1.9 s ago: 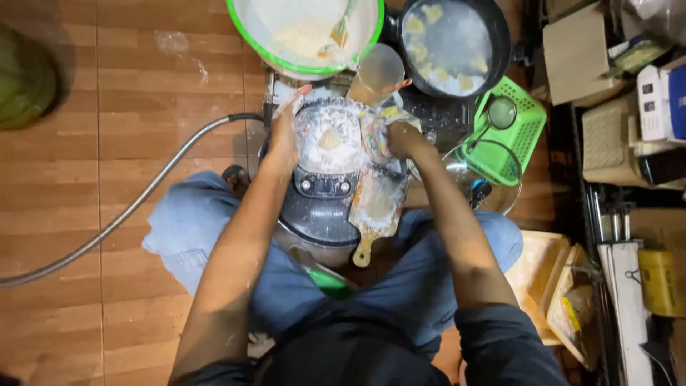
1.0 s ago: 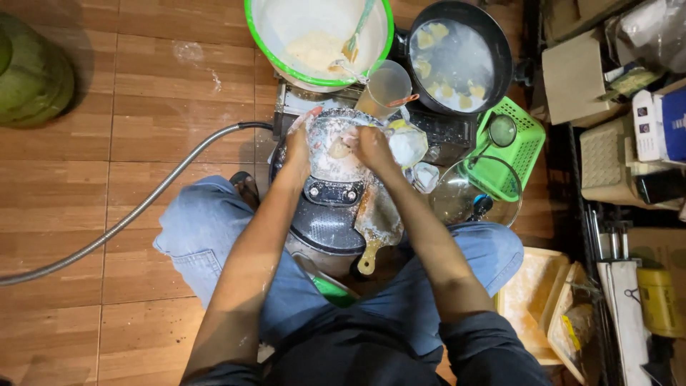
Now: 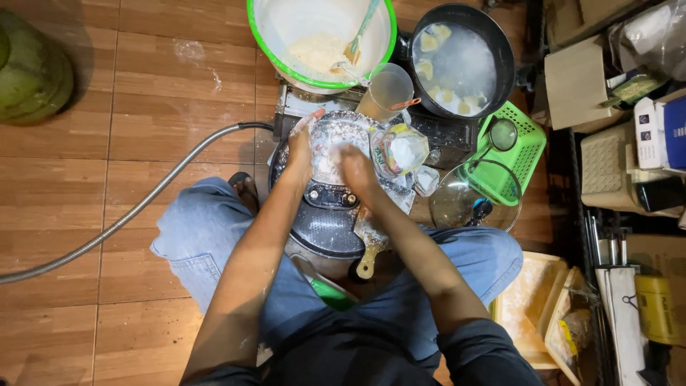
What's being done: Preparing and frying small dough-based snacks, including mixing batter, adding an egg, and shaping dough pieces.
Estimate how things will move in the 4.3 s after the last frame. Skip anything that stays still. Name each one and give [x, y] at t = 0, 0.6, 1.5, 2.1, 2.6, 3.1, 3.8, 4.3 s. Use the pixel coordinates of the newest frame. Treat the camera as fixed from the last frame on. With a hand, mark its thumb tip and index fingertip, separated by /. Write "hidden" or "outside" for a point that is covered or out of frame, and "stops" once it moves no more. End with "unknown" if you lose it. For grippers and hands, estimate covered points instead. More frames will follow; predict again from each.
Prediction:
small floured dough piece: [340, 155] [347, 152] hidden hidden [355, 143] [355, 151] [356, 150] [352, 156]
left hand: [308, 125]/[318, 113] [311, 123]/[319, 111] [311, 126]/[321, 112] [303, 123]/[312, 106] [304, 121]/[312, 108] [311, 123]/[320, 108] [314, 124]/[321, 111] [320, 133]/[333, 117]
right hand: [338, 168]/[339, 157] [338, 153]/[347, 137] [338, 175]/[344, 156] [333, 176]/[330, 159] [372, 136]/[356, 134] [367, 136]/[359, 143] [373, 125]/[356, 134] [360, 131]/[350, 143]

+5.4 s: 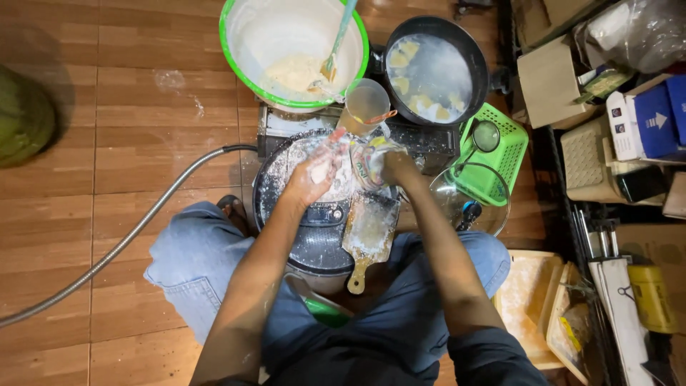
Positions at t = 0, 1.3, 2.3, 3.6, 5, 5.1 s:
left hand: [331, 149]/[339, 129] [315, 153]/[327, 151] [306, 151]/[321, 156] [312, 147]/[325, 151] [315, 146]/[327, 152] [313, 153]/[328, 151]
right hand: [385, 175]/[387, 173] [330, 178]/[331, 167] [325, 169]/[326, 161] [328, 166]/[325, 156] [329, 167]/[326, 154] [324, 175]/[320, 165]

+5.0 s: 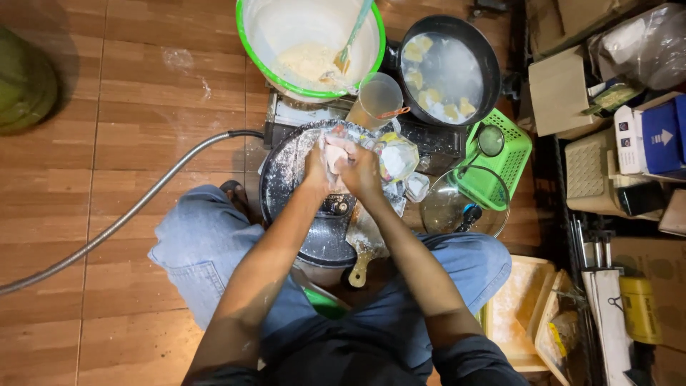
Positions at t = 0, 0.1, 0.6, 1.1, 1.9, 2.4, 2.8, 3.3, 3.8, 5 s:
left hand: [324, 141]/[335, 148] [322, 148]/[336, 147] [326, 148]/[337, 143] [329, 150]/[336, 145] [334, 151]/[340, 145] [331, 153]/[339, 148] [327, 141]/[340, 143] [321, 136]/[335, 145] [321, 141]/[337, 144] [323, 145]/[333, 151]
right hand: [337, 164]/[335, 151] [332, 171]/[328, 160] [333, 173]/[335, 167] [344, 165]/[348, 158] [390, 170]/[391, 166] [348, 161]/[351, 146] [352, 161]/[339, 141] [335, 168]/[335, 160] [338, 167]/[332, 146] [341, 169]/[339, 159]

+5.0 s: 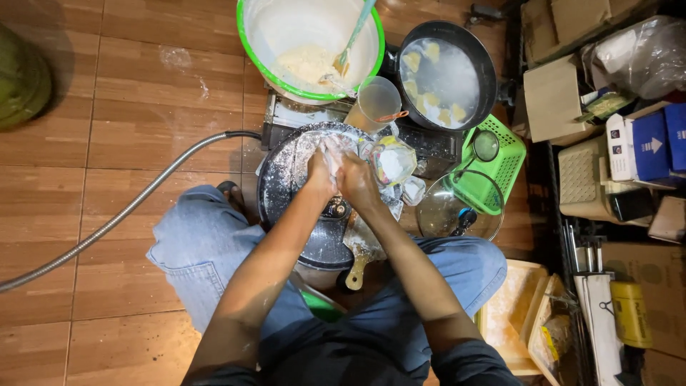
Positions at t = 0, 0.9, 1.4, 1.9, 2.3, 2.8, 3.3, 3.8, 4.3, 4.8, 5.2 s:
small floured dough piece: [333, 164] [337, 162] [333, 167] [336, 164] [340, 160] [343, 164] [356, 157] [344, 151] [337, 151] [336, 150] [338, 142]
left hand: [323, 146]/[333, 153] [324, 148]/[336, 152] [323, 141]/[341, 148] [324, 145]/[338, 150] [326, 140]/[338, 147] [337, 149]/[342, 154] [360, 170]/[350, 148] [367, 161]/[353, 149] [362, 157]/[347, 150] [358, 156]/[345, 148] [360, 148]/[347, 138]
right hand: [341, 172]/[339, 161] [341, 171]/[331, 155] [335, 175]/[334, 163] [340, 170]/[336, 159] [344, 167]/[335, 148] [346, 167]/[338, 151] [367, 160]/[355, 153] [364, 144]/[363, 138] [399, 119]/[408, 113] [390, 112]/[385, 111] [420, 104]/[413, 110]

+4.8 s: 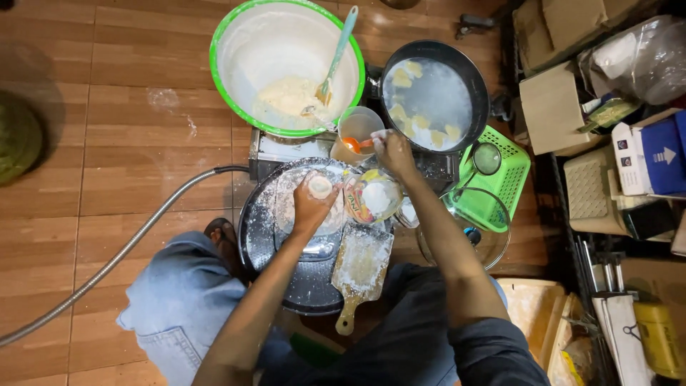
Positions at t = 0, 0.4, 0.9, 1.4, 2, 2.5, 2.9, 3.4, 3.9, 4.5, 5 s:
small floured dough piece: [319, 187] [322, 177] [335, 160] [344, 154] [352, 151] [352, 150] [351, 149] [351, 146] [348, 143] [347, 146] [366, 152]
orange plastic ladle: [364, 144] [374, 141] [392, 131] [402, 128] [416, 121] [413, 126] [410, 127] [404, 130] [400, 128] [398, 135] hidden
left hand: [342, 190]/[329, 183] [345, 182]/[331, 172] [355, 163]/[340, 155] [364, 157]/[348, 146] [370, 154]/[356, 142] [371, 150]/[356, 136] [372, 150]/[359, 138] [373, 148]/[358, 135] [371, 147]/[357, 134] [367, 156]/[359, 147] [387, 174]/[381, 160]
right hand: [374, 142]/[369, 140] [404, 132]/[399, 138] [431, 134]/[427, 136] [454, 132]/[451, 137] [476, 120]/[469, 116] [462, 132]/[454, 130] [457, 137]/[451, 137] [438, 162]/[431, 156] [439, 160]/[432, 154] [434, 129]/[432, 137] [390, 155]/[392, 122]

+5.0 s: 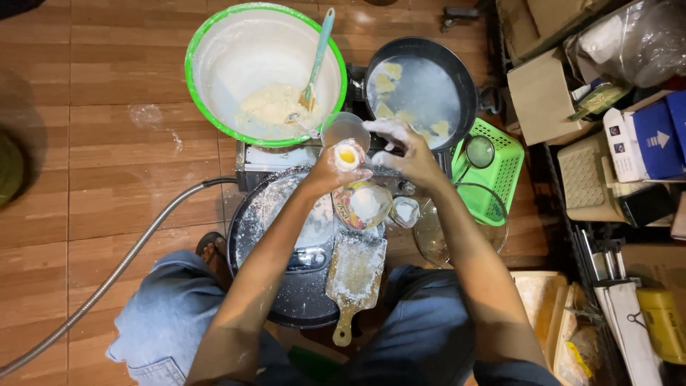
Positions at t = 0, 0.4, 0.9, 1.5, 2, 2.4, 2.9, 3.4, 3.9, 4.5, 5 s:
small floured dough piece: [346, 158] [357, 164] [355, 163] [355, 165] [356, 165] [357, 168] [358, 167] [357, 166] [357, 164] [370, 141] [397, 117]
left hand: [369, 179]/[362, 165] [374, 187]/[371, 168] [381, 185]/[376, 161] [374, 185]/[374, 162] [378, 183]/[377, 160] [377, 183]/[380, 156] [374, 185]/[380, 161] [379, 182]/[374, 161] [371, 183]/[362, 158] [378, 162]/[374, 143] [412, 129]/[410, 119]
right hand: [370, 160]/[369, 126] [367, 174]/[360, 148] [365, 166]/[362, 152] [358, 171]/[356, 151] [362, 162]/[358, 154] [356, 172]/[354, 158] [355, 176]/[353, 163] [365, 167]/[364, 153] [372, 163]/[372, 150] [435, 128]/[436, 121] [475, 119]/[475, 114]

